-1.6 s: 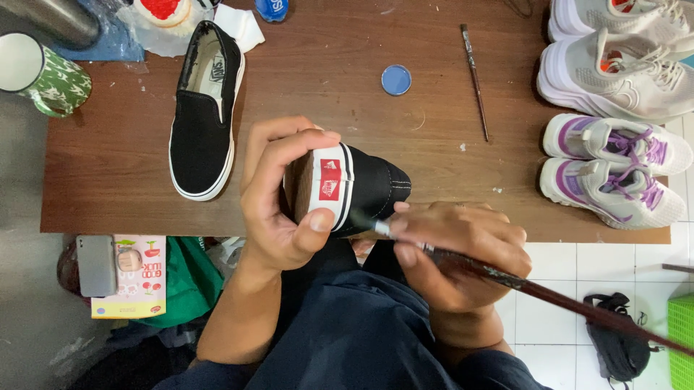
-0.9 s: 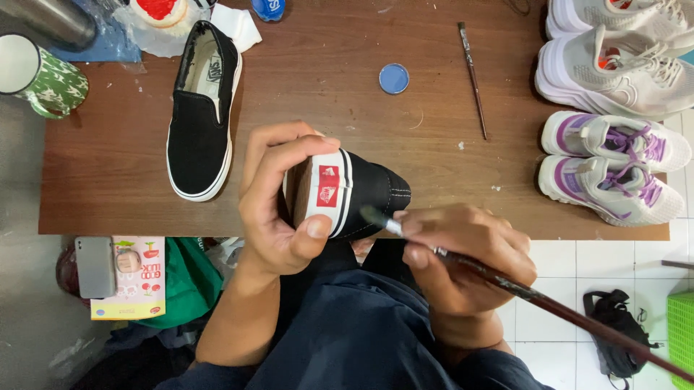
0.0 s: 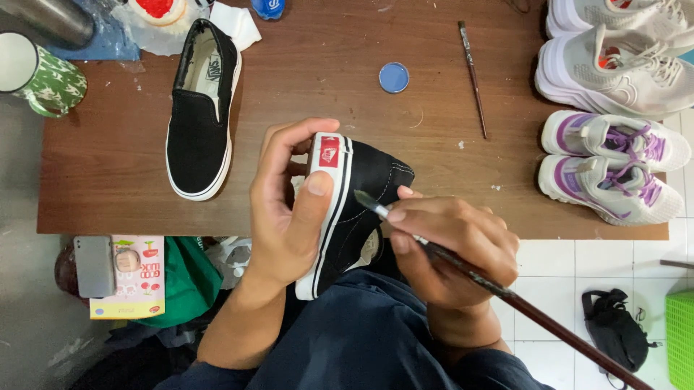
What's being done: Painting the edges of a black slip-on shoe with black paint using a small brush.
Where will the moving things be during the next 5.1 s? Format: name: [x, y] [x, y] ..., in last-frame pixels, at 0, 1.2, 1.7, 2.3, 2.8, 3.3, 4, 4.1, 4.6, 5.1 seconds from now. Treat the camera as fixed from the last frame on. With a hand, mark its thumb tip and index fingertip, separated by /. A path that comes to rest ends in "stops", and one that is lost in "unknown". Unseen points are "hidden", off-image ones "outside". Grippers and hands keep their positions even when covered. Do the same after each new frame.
left hand: [320, 173]/[332, 129] [318, 160]/[331, 122] [316, 157]/[329, 119] [310, 154]/[324, 119] [284, 139]/[298, 98] [297, 123]/[308, 89] stops
right hand: [394, 225]/[399, 220] [388, 221]/[388, 217] [390, 222]/[392, 218] [431, 232]/[424, 225] [428, 61]/[425, 62] [415, 70]/[409, 73] [413, 70]/[408, 73] [413, 71]/[408, 74] [413, 71]/[407, 76] [419, 69]/[414, 74]

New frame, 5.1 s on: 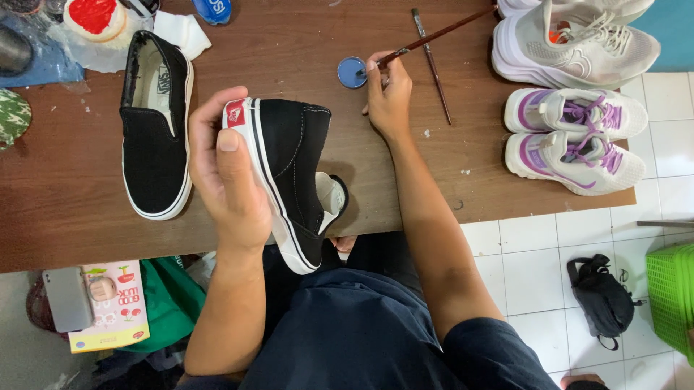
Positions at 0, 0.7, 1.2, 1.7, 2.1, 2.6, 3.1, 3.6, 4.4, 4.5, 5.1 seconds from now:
left hand: [225, 134]/[241, 97] [234, 130]/[244, 94] [239, 132]/[246, 95] [240, 133]/[246, 94] [238, 134]/[246, 96] [237, 134]/[245, 96] [239, 133]/[246, 96] [241, 133]/[248, 96] [241, 142]/[248, 102] [242, 143]/[248, 102] [239, 148]/[245, 104]
right hand: [371, 60]/[368, 65] [393, 103]/[398, 86] [322, 173]/[331, 163] [317, 180]/[326, 170] [314, 181]/[325, 173] [313, 191]/[322, 183] [303, 195]/[310, 190] [298, 204]/[307, 203] [309, 212]/[321, 205] [303, 218]/[313, 214] [314, 206]/[325, 203]

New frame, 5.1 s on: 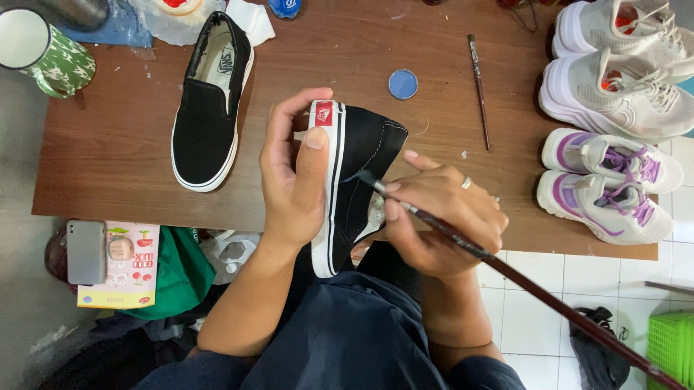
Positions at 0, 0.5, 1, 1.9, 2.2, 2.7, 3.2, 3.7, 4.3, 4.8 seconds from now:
right hand: [380, 199]/[389, 197] [397, 188]/[407, 186] [391, 198]/[398, 194] [377, 211]/[386, 212] [378, 208]/[392, 208] [375, 212]/[385, 212] [374, 213]/[383, 214] [376, 214]/[385, 215] [395, 190]/[406, 186] [408, 181]/[413, 178]

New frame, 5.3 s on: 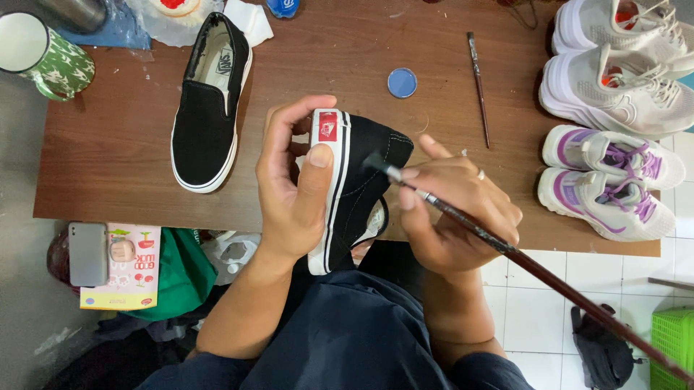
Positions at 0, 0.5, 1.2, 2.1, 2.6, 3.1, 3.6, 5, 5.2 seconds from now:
left hand: [322, 145]/[329, 105] [323, 150]/[330, 107] [321, 151]/[332, 109] [321, 150]/[332, 109] [330, 160]/[338, 114] [327, 162]/[336, 112] [317, 154]/[328, 109] [315, 173]/[311, 113] [319, 184]/[311, 116]
right hand: [407, 182]/[409, 177] [412, 183]/[415, 177] [390, 215]/[393, 208] [384, 222]/[389, 215] [399, 211]/[401, 204] [393, 220]/[400, 212] [380, 225]/[380, 226] [399, 226]/[400, 224] [414, 212]/[420, 213]

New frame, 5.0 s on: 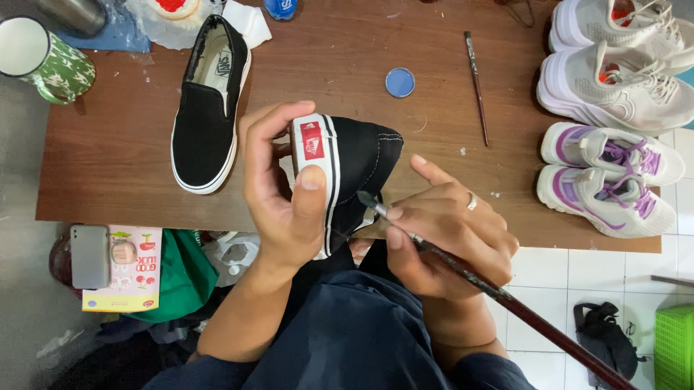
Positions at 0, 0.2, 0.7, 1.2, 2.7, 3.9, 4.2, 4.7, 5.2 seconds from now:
left hand: [311, 170]/[308, 112] [315, 181]/[307, 115] [317, 193]/[305, 122] [316, 195]/[304, 123] [305, 205]/[304, 129] [299, 200]/[296, 125] [296, 200]/[296, 126] [293, 195]/[294, 122] [302, 204]/[294, 127]
right hand: [395, 222]/[397, 221] [410, 208]/[416, 209] [405, 220]/[408, 221] [401, 232]/[392, 238] [416, 223]/[415, 219] [384, 251]/[377, 251] [397, 242]/[397, 232] [396, 243]/[396, 236] [394, 241]/[394, 242]

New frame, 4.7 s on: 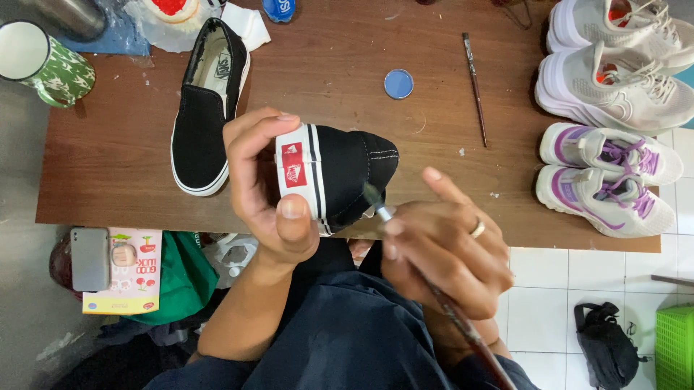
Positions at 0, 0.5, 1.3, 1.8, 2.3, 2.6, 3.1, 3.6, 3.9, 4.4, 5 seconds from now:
left hand: [291, 197]/[292, 124] [300, 206]/[293, 128] [305, 236]/[305, 156] [303, 256]/[312, 173] [302, 269]/[317, 187] [299, 274]/[325, 190] [309, 244]/[332, 165] [319, 214]/[337, 142] [325, 206]/[340, 139] [329, 245]/[341, 164] [330, 290]/[350, 209]
right hand: [394, 244]/[394, 237] [392, 242]/[392, 242] [410, 254]/[405, 254] [415, 284]/[406, 274] [431, 261]/[428, 255] [431, 264]/[432, 257] [426, 280]/[418, 267] [403, 281]/[402, 276] [405, 267]/[403, 263] [413, 266]/[418, 269] [422, 295]/[421, 280]

